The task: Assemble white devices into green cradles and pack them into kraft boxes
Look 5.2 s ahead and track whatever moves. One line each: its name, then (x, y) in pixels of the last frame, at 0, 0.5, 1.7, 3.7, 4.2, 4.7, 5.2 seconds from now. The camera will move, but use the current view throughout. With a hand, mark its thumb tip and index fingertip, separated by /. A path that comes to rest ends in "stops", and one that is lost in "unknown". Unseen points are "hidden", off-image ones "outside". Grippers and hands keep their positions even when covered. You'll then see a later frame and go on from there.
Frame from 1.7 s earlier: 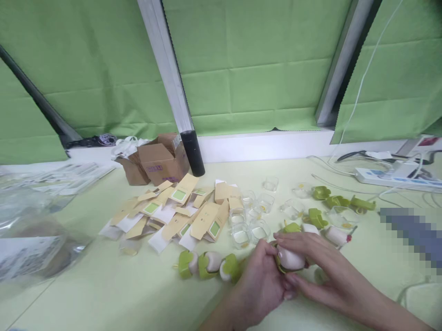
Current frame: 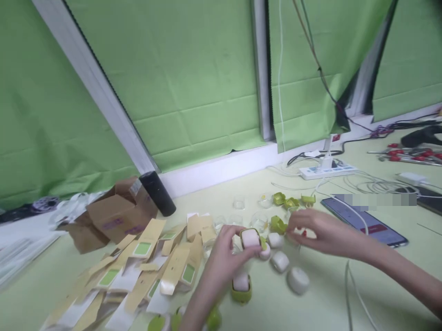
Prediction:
white rounded device: (298, 279) (318, 259) (251, 291) (230, 303) (200, 313) (170, 323) outside
green cradle: (278, 224) (278, 224) (252, 292) (224, 292) (196, 306) (164, 321) outside
green cradle: (278, 199) (278, 199) (278, 199) (278, 199) (278, 198) (257, 237) (249, 270)
left hand: (259, 250)/(249, 236) (275, 225)/(268, 211) (248, 289)/(258, 274) outside/(230, 290) unknown
right hand: (293, 237)/(289, 241) (311, 261)/(310, 254) (259, 304)/(245, 284) (279, 271)/(270, 260) (271, 194)/(270, 189) (257, 251)/(249, 229) (292, 274)/(279, 266)

